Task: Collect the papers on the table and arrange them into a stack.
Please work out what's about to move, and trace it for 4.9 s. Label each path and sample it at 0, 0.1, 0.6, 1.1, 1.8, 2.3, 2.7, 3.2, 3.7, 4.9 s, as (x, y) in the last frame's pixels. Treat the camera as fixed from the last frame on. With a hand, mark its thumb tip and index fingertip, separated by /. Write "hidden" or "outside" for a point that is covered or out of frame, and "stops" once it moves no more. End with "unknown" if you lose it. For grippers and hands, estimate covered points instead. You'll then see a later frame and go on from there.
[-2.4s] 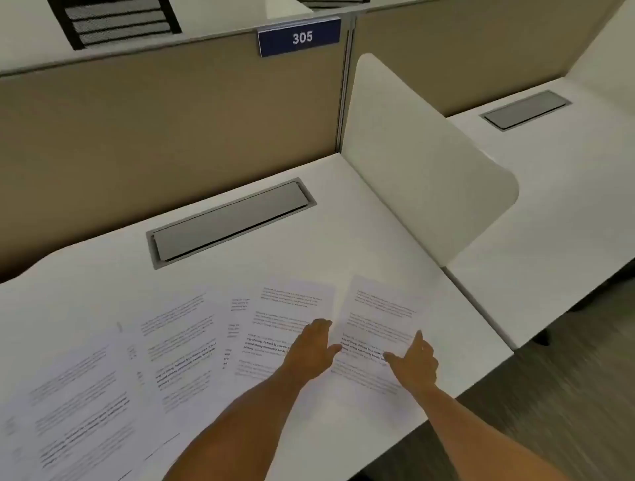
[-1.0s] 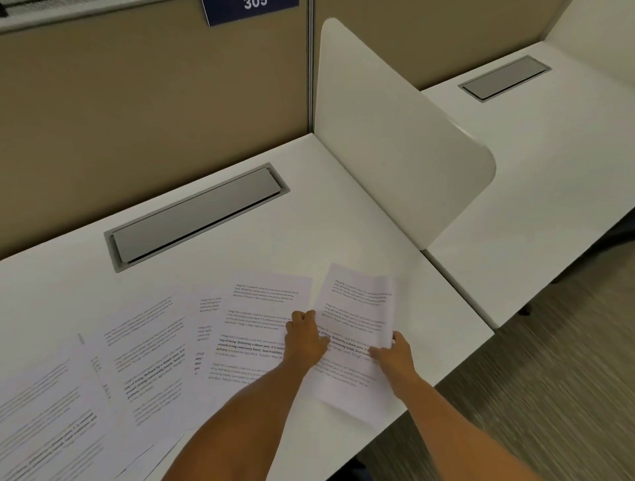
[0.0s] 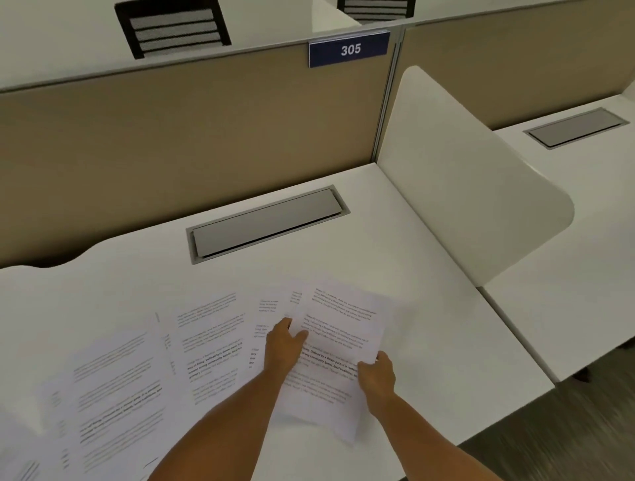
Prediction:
stack of printed papers: (332, 357) (324, 357) (303, 353) (295, 350) (291, 349) (285, 340) (260, 353) (225, 361) stops
left hand: (307, 330)/(292, 319) (294, 335)/(289, 333) (272, 341)/(260, 335) (267, 346)/(249, 337) (267, 339)/(255, 333) (261, 339)/(253, 321) (224, 344)/(213, 333) (187, 370)/(182, 356) (193, 374)/(170, 358) (191, 381)/(166, 363)
right hand: (363, 366)/(363, 358) (357, 369)/(358, 361) (321, 361)/(345, 349) (310, 356)/(334, 338) (303, 353)/(332, 335) (300, 328)/(322, 327) (287, 326)/(285, 320) (244, 332)/(243, 331) (239, 337)/(255, 330) (237, 348)/(231, 344)

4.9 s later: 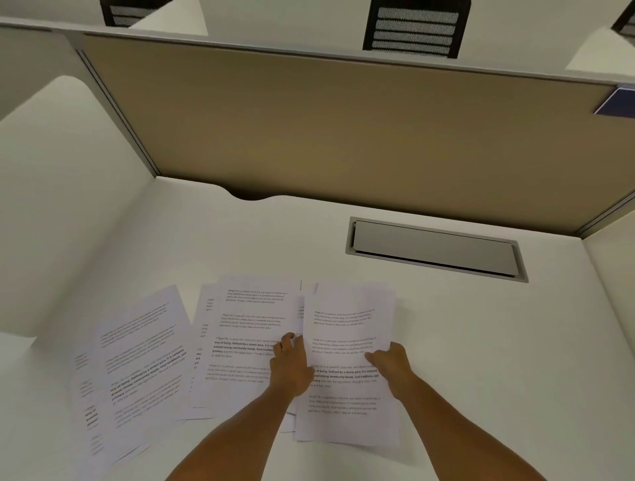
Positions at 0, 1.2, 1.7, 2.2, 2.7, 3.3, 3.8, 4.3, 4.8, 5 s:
stack of printed papers: (347, 364) (373, 379) (384, 397) (360, 385) (331, 370) (332, 366) (331, 356) (329, 358) (328, 364) (317, 359)
left hand: (314, 364)/(299, 333) (335, 350)/(301, 335) (343, 365)/(318, 344) (328, 374)/(311, 346) (303, 371)/(286, 337) (306, 364)/(283, 335) (304, 357)/(288, 338) (301, 349)/(290, 335) (279, 351)/(304, 351) (271, 362)/(294, 359)
right hand: (367, 362)/(364, 355) (396, 378)/(398, 363) (408, 396)/(405, 377) (382, 385)/(381, 366) (353, 356)/(368, 352) (346, 355)/(349, 350) (351, 340)/(350, 325) (352, 341)/(349, 326) (354, 346)/(350, 329) (343, 341)/(340, 323)

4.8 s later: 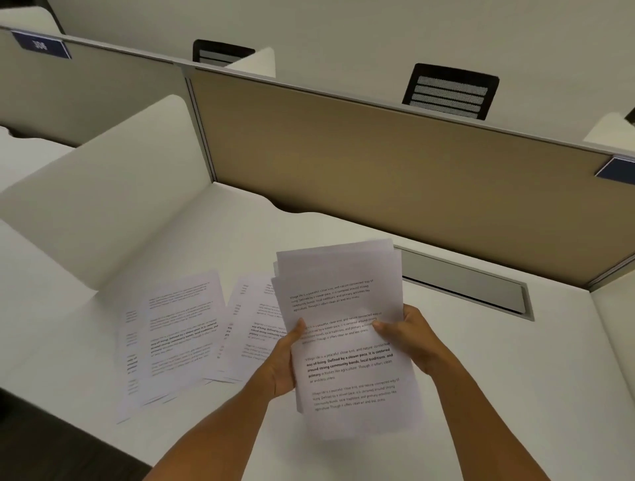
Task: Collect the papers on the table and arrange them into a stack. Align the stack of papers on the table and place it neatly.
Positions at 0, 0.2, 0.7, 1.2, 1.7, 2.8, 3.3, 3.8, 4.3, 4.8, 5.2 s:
stack of printed papers: (347, 339) (339, 332) (310, 347) (283, 332) (277, 334) (271, 330) (269, 322) (272, 326) (257, 354) (208, 363) (184, 340)
left hand: (308, 321)/(326, 329) (302, 327)/(317, 334) (279, 331)/(268, 316) (252, 318)/(239, 304) (263, 318)/(237, 305) (254, 309)/(233, 304) (251, 303)/(248, 295) (249, 315)/(251, 304) (223, 335)/(219, 324) (166, 345)/(160, 340) (150, 323)/(134, 325)
right hand: (372, 325)/(369, 313) (363, 318)/(362, 305) (335, 330)/(340, 320) (304, 322)/(308, 319) (287, 321)/(322, 320) (281, 321)/(297, 327) (278, 316)/(303, 323) (289, 316)/(300, 314) (294, 327)/(291, 316) (242, 333)/(243, 324) (204, 313)/(223, 306)

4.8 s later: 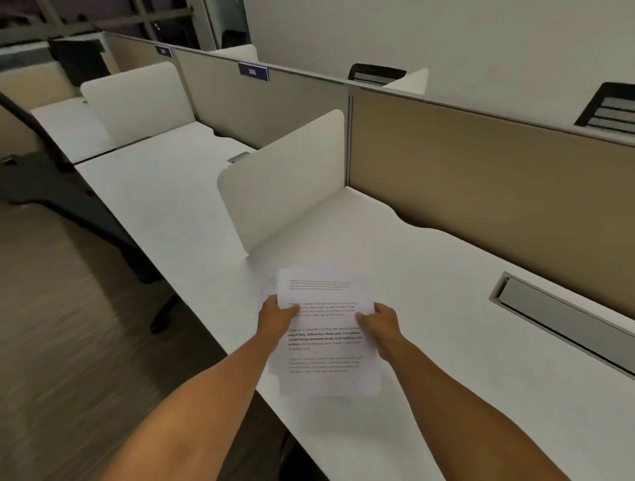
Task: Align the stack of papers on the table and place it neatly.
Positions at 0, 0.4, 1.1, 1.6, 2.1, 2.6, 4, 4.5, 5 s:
stack of printed papers: (325, 332) (307, 309) (300, 307) (295, 303) (294, 306) (297, 304) (437, 316) (467, 345) (460, 352)
left hand: (300, 305)/(295, 301) (286, 286)/(274, 285) (283, 291)/(266, 294) (279, 291)/(266, 289) (277, 295)/(271, 291) (283, 288)/(284, 282) (408, 309)/(412, 294) (435, 332)/(443, 317) (430, 337)/(440, 321)
right hand: (358, 318)/(359, 310) (327, 291)/(342, 292) (316, 297)/(338, 300) (312, 294)/(332, 295) (308, 300)/(314, 302) (308, 295)/(328, 300) (464, 332)/(469, 324) (499, 367)/(504, 356) (491, 375)/(513, 365)

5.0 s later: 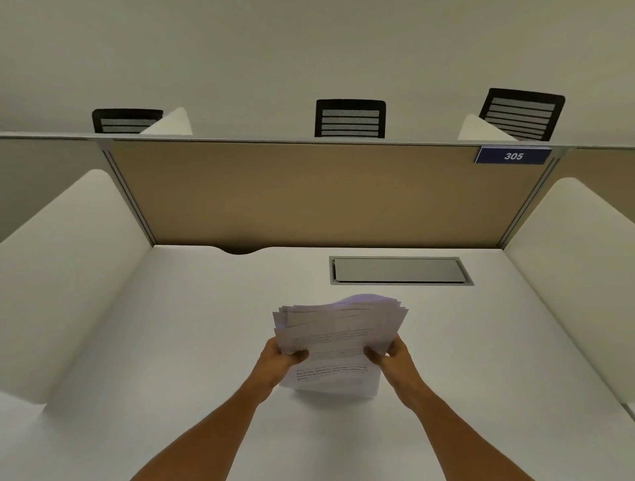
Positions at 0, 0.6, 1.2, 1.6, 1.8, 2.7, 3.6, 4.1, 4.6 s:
stack of printed papers: (335, 347) (336, 345) (335, 349) (334, 338) (335, 345) (332, 342) (335, 346) (332, 349) (321, 334)
left hand: (309, 353)/(309, 333) (314, 346)/(307, 328) (308, 336)/(295, 324) (301, 325)/(302, 315) (307, 334)/(300, 321) (311, 342)/(304, 329) (319, 344)/(308, 335) (302, 377)/(303, 366) (299, 319)/(304, 302)
right hand: (362, 349)/(370, 330) (363, 349)/(368, 331) (364, 339)/(369, 324) (365, 329)/(362, 320) (363, 337)/(367, 324) (363, 334)/(360, 323) (367, 342)/(365, 327) (369, 348)/(361, 339) (355, 314)/(350, 320)

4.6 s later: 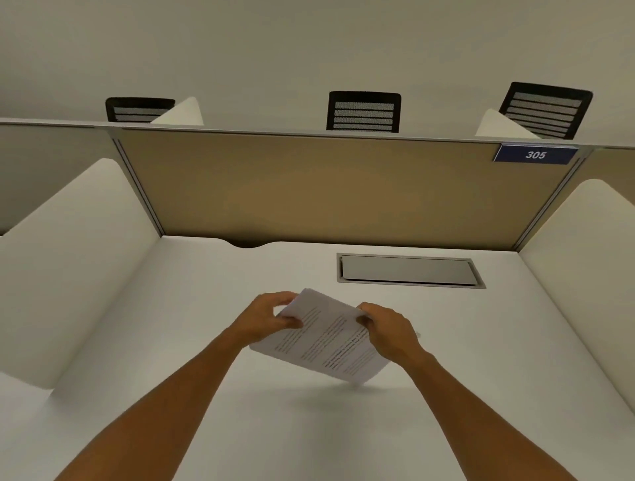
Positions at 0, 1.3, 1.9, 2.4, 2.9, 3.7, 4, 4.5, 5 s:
stack of printed papers: (325, 335) (327, 353) (324, 358) (321, 352) (320, 351) (317, 353) (316, 358) stops
left hand: (303, 319)/(309, 302) (283, 346)/(283, 339) (278, 354)/(277, 344) (275, 354)/(274, 343) (274, 354)/(274, 343) (266, 358)/(268, 348) (266, 366)/(267, 354) (267, 369)/(268, 357) (266, 374)/(265, 362)
right hand: (361, 316)/(355, 322) (374, 355)/(372, 345) (372, 357)/(373, 345) (370, 354)/(371, 341) (369, 354)/(369, 344) (372, 359)/(368, 356) (373, 367)/(370, 360) (376, 366)/(372, 359) (374, 370)/(373, 365)

